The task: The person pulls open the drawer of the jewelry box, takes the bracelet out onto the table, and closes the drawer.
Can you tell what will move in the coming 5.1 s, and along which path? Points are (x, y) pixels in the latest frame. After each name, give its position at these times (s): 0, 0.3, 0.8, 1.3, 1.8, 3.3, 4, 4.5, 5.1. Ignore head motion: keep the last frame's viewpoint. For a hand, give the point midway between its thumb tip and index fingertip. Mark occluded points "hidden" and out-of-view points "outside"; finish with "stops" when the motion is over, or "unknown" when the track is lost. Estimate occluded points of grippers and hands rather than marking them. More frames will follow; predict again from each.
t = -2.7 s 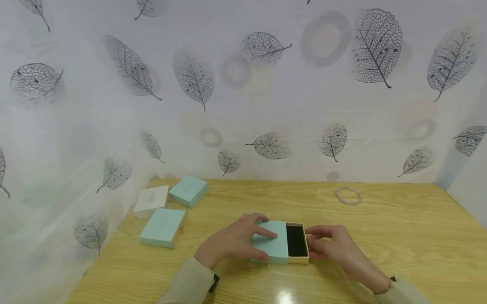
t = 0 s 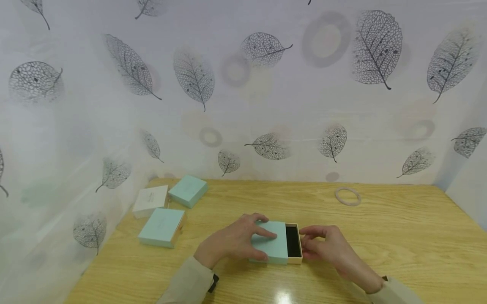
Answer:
right hand: (302, 239) (302, 239) (302, 239) (302, 238) (301, 239) (294, 238) (290, 238) stops

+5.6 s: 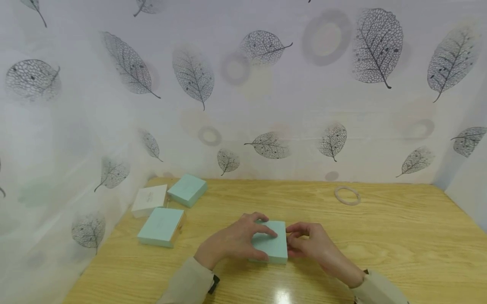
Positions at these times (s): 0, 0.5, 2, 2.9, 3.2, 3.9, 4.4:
mint green jewelry box with drawer: (269, 241) (270, 242) (309, 200) (315, 193) stops
left hand: (273, 249) (273, 250) (310, 205) (319, 196) (321, 194) (295, 207) (263, 224)
right hand: (287, 238) (292, 240) (345, 237) (353, 237) (355, 237) (350, 238) (352, 241)

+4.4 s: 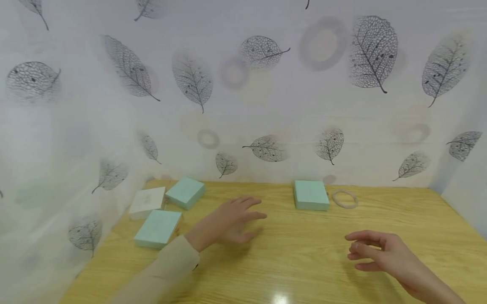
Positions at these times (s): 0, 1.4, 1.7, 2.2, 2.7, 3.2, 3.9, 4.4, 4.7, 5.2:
mint green jewelry box with drawer: (158, 230) (164, 229) (191, 236) (234, 241) (249, 239) (258, 240) (261, 238) (263, 239) stops
left hand: (261, 227) (173, 237) (198, 243) (234, 247) (250, 245) (260, 245) (264, 244) stops
right hand: (350, 244) (347, 248) (347, 248) (325, 250) (289, 239) (276, 234) (280, 234) (284, 235) (286, 235) (289, 234)

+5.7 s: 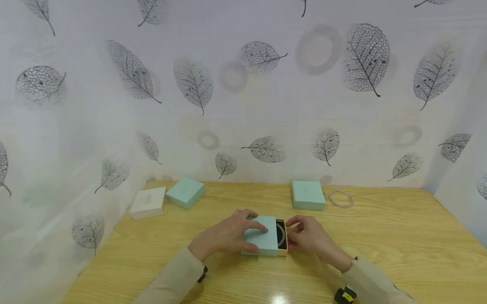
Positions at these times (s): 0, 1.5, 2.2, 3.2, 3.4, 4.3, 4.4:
right hand: (288, 233) (294, 233) (294, 233) (297, 234) stops

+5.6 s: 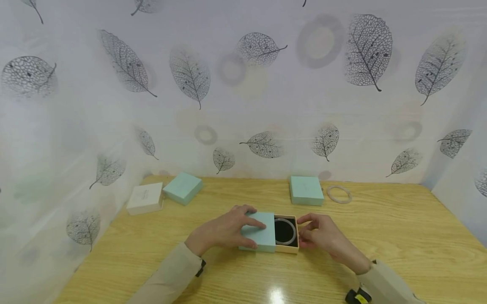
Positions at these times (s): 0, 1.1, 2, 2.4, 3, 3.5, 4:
right hand: (299, 229) (301, 230) (304, 230) (307, 230) (310, 231) (313, 232) (313, 227)

